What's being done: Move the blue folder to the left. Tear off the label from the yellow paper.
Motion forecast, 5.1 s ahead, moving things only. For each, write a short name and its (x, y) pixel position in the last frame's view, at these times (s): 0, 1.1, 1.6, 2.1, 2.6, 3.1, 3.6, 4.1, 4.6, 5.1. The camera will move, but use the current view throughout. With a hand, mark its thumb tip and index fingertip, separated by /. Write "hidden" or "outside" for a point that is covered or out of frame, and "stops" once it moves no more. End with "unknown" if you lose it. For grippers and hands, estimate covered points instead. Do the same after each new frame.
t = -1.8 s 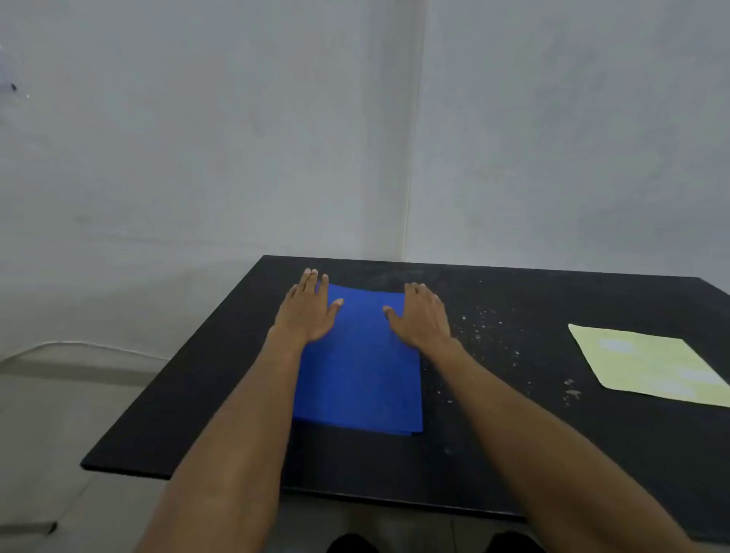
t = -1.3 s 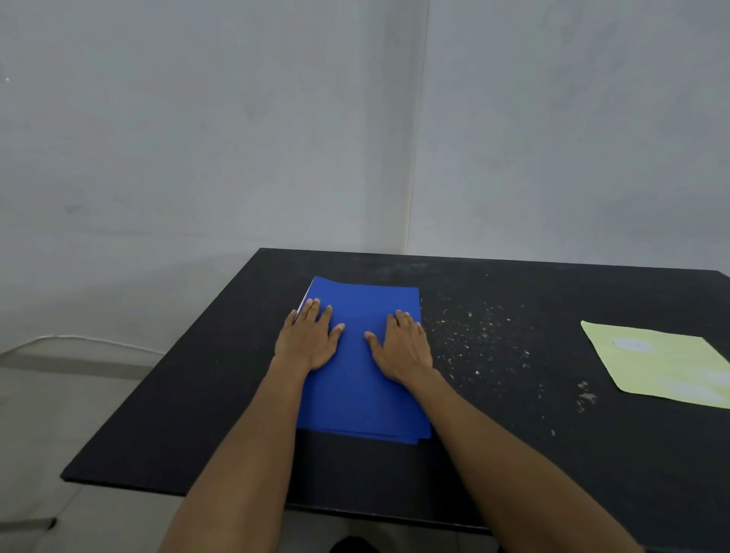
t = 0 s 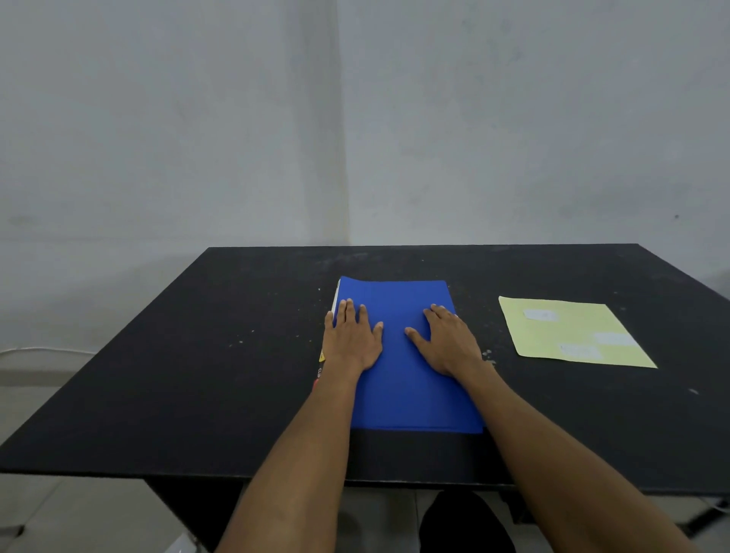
yellow paper sheet: (571, 332) (571, 332) (559, 331) (519, 329) (520, 330) stops
white sticker label: (541, 315) (541, 315) (541, 315) (541, 315) (541, 315) (541, 315) (541, 315) (504, 310) stops
left hand: (378, 322)/(358, 302) (473, 316)/(453, 296) (494, 318)/(476, 295) (468, 322)/(449, 298) (471, 321)/(455, 298) (484, 322)/(468, 312) (488, 320)/(473, 306) (488, 320)/(476, 304) stops
right hand: (408, 329)/(429, 308) (515, 322)/(531, 312) (553, 334)/(577, 330) (513, 331)/(537, 321) (505, 318)/(517, 305) (506, 319)/(510, 308) (505, 317)/(509, 308) (508, 312)/(509, 308) (516, 309)/(511, 317) (518, 307)/(515, 315)

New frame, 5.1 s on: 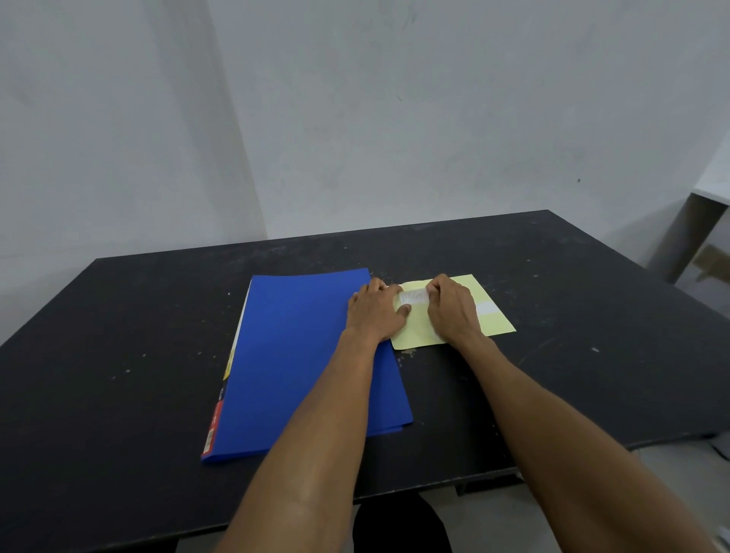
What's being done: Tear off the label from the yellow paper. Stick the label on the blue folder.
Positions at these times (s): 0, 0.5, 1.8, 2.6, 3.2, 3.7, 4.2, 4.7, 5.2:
white sticker label: (414, 296) (416, 290) (371, 287) (274, 285) stops
left hand: (408, 306)/(399, 288) (408, 306)/(398, 299) (361, 295)/(331, 274) (258, 286)/(241, 267) (260, 282)/(235, 262) (255, 281)/(241, 262) (258, 280)/(261, 276) (265, 283)/(266, 281) (259, 285)/(264, 284)
right hand: (437, 288)/(434, 297) (439, 282)/(436, 292) (387, 280)/(389, 276) (287, 275)/(302, 267) (290, 273)/(305, 267) (290, 275)/(305, 268) (290, 276)/(301, 265) (296, 281)/(292, 283) (298, 280)/(294, 283)

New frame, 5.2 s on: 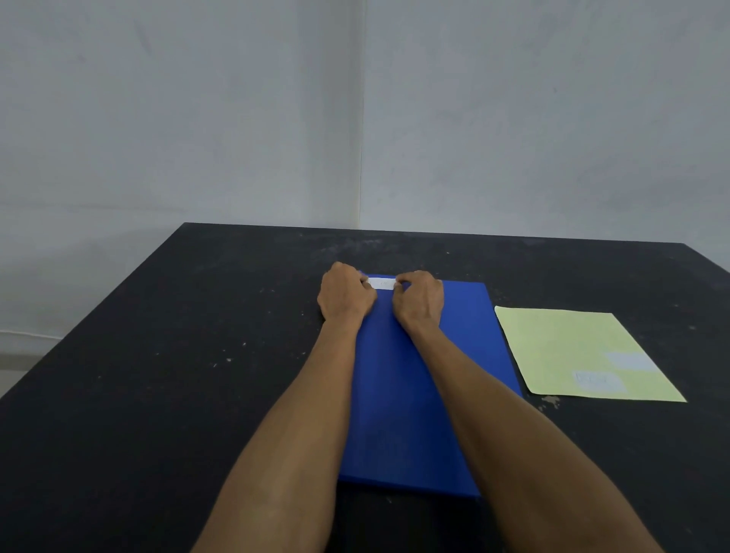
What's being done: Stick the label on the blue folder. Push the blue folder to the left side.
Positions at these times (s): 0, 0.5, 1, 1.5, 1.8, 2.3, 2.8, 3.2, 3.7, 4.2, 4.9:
blue folder: (422, 372) (422, 372) (422, 372) (423, 366) (421, 368) (417, 370) (349, 373) (264, 378) (238, 366) (260, 312) (270, 288)
white sticker label: (381, 283) (383, 284) (257, 228) stops
left hand: (360, 282)/(363, 281) (358, 282)/(364, 283) (378, 284)/(372, 278) (405, 334)/(391, 305) (410, 355)/(392, 323) (407, 360)/(389, 326) (334, 363)/(320, 326) (248, 369)/(238, 332) (221, 355)/(214, 321) (246, 300)/(239, 276) (257, 276)/(249, 255)
right hand: (404, 284)/(398, 286) (411, 286)/(402, 293) (410, 285)/(419, 270) (432, 337)/(455, 315) (431, 357)/(454, 332) (431, 361)/(457, 335) (356, 366)/(389, 336) (267, 372)/(309, 340) (237, 358)/(281, 328) (262, 299)/(296, 281) (271, 275)/(300, 260)

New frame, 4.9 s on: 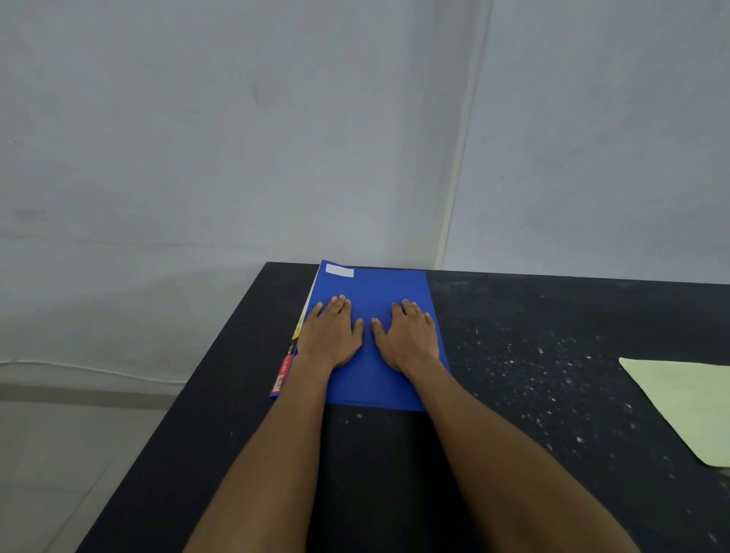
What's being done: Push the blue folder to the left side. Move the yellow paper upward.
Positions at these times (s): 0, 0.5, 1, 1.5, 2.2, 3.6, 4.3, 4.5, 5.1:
yellow paper sheet: (696, 408) (696, 408) (696, 408) (696, 408) (696, 408) (691, 401) (659, 386) (644, 375) (593, 332)
left hand: (359, 320)/(345, 297) (358, 317)/(345, 295) (357, 315)/(345, 291) (357, 309)/(345, 289) (401, 335)/(380, 309) (713, 388)/(666, 352) (685, 385)/(638, 350) (665, 372)/(621, 339) (606, 324)/(573, 301)
right hand: (376, 320)/(398, 303) (376, 317)/(399, 301) (376, 317)/(399, 302) (375, 315)/(396, 299) (442, 339)/(460, 316) outside (711, 382)/(716, 377) (691, 369)/(696, 360) (628, 322)/(634, 318)

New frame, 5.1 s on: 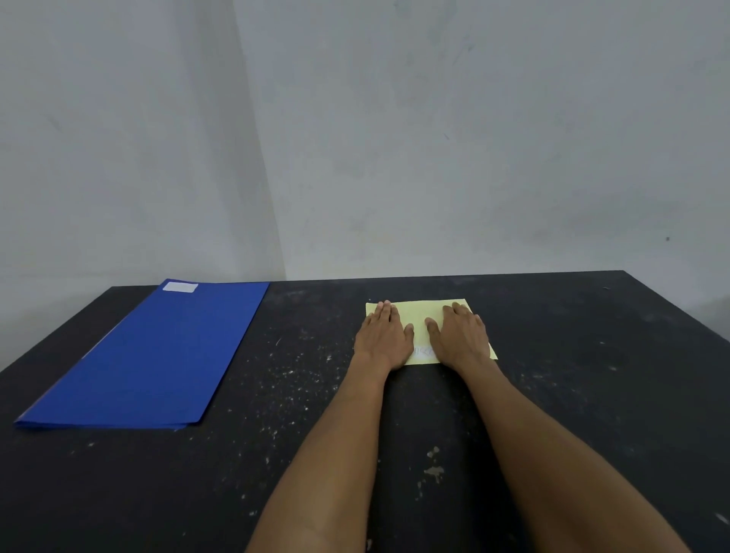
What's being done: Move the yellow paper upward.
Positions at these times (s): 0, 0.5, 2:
yellow paper sheet: (427, 331) (417, 313) (412, 302)
left hand: (408, 324)/(389, 303) (400, 304)/(383, 285) (392, 275)/(377, 260)
right hand: (432, 320)/(449, 315) (422, 299)/(437, 295) (417, 277)/(432, 275)

